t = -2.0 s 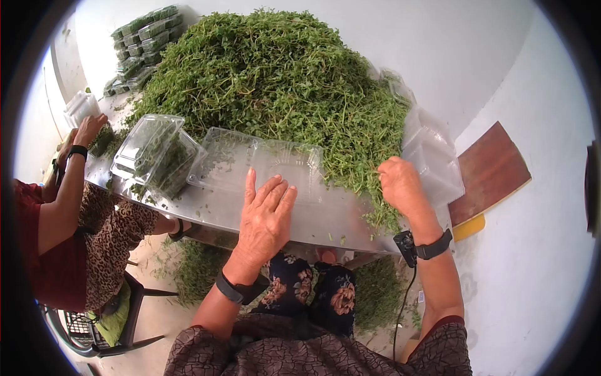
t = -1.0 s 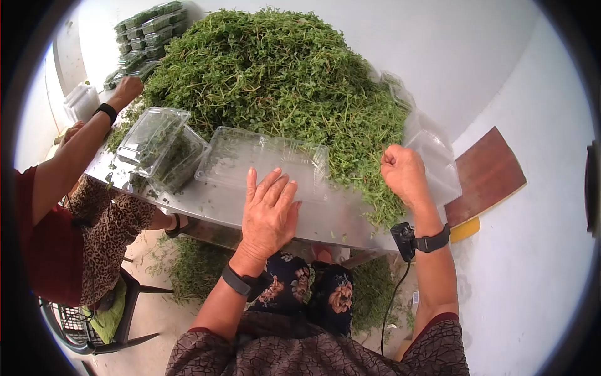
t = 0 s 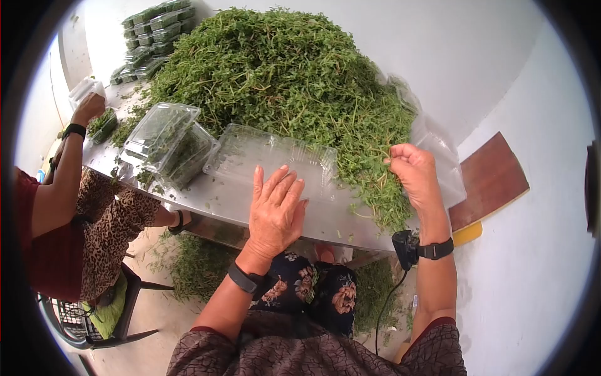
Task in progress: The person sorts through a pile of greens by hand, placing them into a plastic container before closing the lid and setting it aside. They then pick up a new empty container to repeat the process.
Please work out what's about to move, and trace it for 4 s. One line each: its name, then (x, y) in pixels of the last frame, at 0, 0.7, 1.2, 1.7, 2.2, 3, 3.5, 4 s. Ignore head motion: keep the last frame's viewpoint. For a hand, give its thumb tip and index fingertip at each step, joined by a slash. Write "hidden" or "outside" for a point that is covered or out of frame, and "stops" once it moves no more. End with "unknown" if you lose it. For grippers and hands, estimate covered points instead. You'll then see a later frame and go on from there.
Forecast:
bunch of leafy greens: (376, 164) (307, 182) (308, 181) (307, 183) (306, 185) (307, 177) stops
right hand: (385, 161)/(383, 154) (382, 187)/(385, 180) (369, 212)/(373, 212) (345, 175)/(355, 161) (375, 159)/(375, 160) (351, 155)/(360, 138) (356, 161)/(358, 157) (374, 136)/(374, 131)

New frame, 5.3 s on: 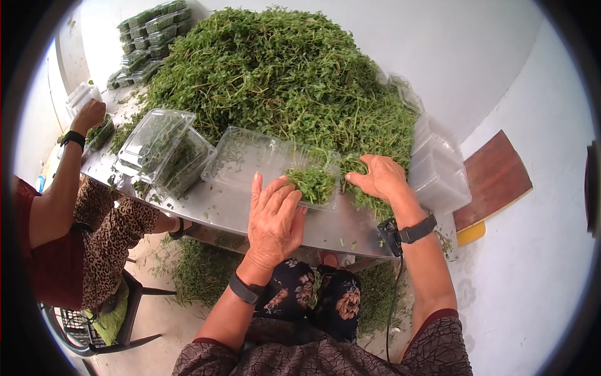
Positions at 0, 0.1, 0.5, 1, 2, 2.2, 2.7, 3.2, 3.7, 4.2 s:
right hand: (350, 180)/(365, 158) (353, 179)/(363, 157) (379, 167)/(376, 160) (366, 195)/(367, 185) (365, 164)/(370, 165) (383, 145)/(384, 150) (359, 180)/(355, 170) (360, 198)/(361, 200) (386, 241)/(385, 229) (319, 204)/(319, 181)

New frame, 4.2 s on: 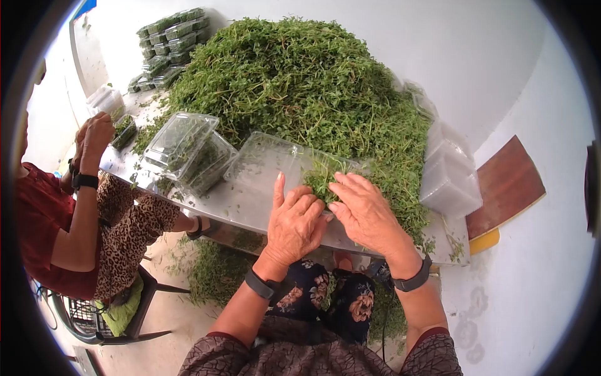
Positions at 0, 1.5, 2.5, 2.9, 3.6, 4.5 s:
left hand: (323, 217)/(322, 205) (318, 221)/(317, 194) (335, 227)/(315, 220) (336, 226)/(317, 218) (286, 233)/(292, 189) (323, 214)/(313, 212)
right hand: (334, 205)/(335, 184) (350, 181)/(344, 171) (340, 197)/(344, 199) (340, 203)/(335, 201) (338, 199)/(332, 193) (337, 208)/(336, 206)

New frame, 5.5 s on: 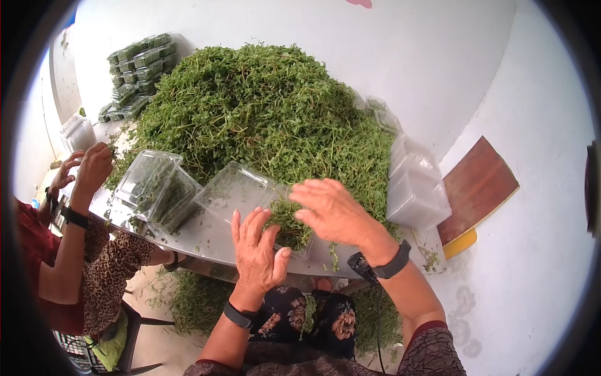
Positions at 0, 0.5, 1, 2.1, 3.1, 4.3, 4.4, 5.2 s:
bunch of leafy greens: (290, 224) (293, 220) (294, 218) (294, 219) (288, 224) (299, 216) (301, 216) (294, 212)
long-stemmed leafy sprig: hidden hidden hidden hidden (306, 204) (314, 216) (313, 217) hidden
left hand: (290, 246)/(276, 227) (292, 248)/(278, 231) (291, 248)/(278, 235) (291, 245)/(277, 235) (280, 240)/(270, 221) (281, 231)/(287, 223) (280, 236)/(291, 224) (293, 242)/(292, 239)
right hand: (297, 213)/(295, 200) (354, 161)/(364, 140) (364, 162)/(364, 154) (339, 221)/(347, 195) (322, 205)/(317, 205) (364, 221)/(364, 213) (337, 238)/(337, 227) (315, 221)/(311, 211)

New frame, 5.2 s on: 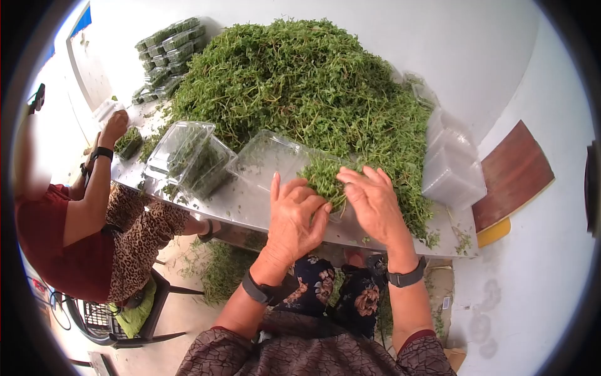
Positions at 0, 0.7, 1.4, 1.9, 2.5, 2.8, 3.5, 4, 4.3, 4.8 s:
small leafy sprig: hidden hidden hidden hidden hidden (392, 201) (359, 175) (342, 175) hidden hidden
left hand: (323, 209)/(322, 205) (307, 222)/(305, 202) (303, 191)/(315, 187) (330, 209)/(326, 196) (329, 215)/(325, 202) (328, 212)/(326, 197) (329, 213)/(325, 197) (328, 212)/(323, 201) (329, 213)/(324, 199) (330, 217)/(331, 190)
right hand: (346, 187)/(343, 178) (335, 224)/(335, 205) (327, 223)/(327, 212) (385, 209)/(389, 189) (414, 186)/(416, 188) (389, 196)/(397, 179) (368, 162)/(370, 169) (364, 185)/(361, 162) (350, 201)/(340, 182) (341, 193)/(341, 189)

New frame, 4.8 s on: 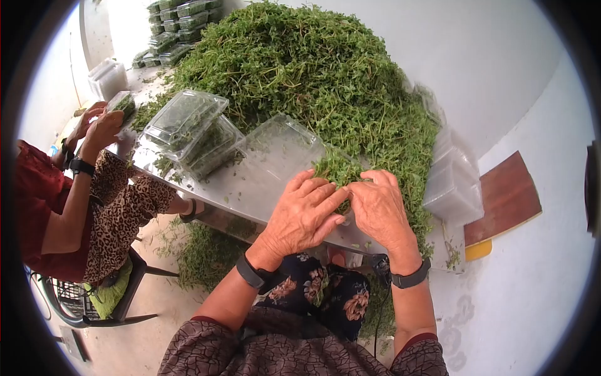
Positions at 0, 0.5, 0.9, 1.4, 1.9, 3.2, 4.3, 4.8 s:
left hand: (340, 219)/(345, 191) (344, 225)/(340, 200) (347, 226)/(345, 198) (346, 226)/(342, 202) (346, 227)/(342, 200) (286, 196)/(299, 175) (311, 200)/(319, 186) (291, 197)/(309, 177)
right hand: (353, 195)/(352, 191) (375, 197)/(373, 179) (355, 193)/(358, 183) (365, 185)/(365, 176) (347, 190)/(348, 179) (342, 155)/(342, 138) (322, 176)/(330, 176) (333, 174)/(330, 161)

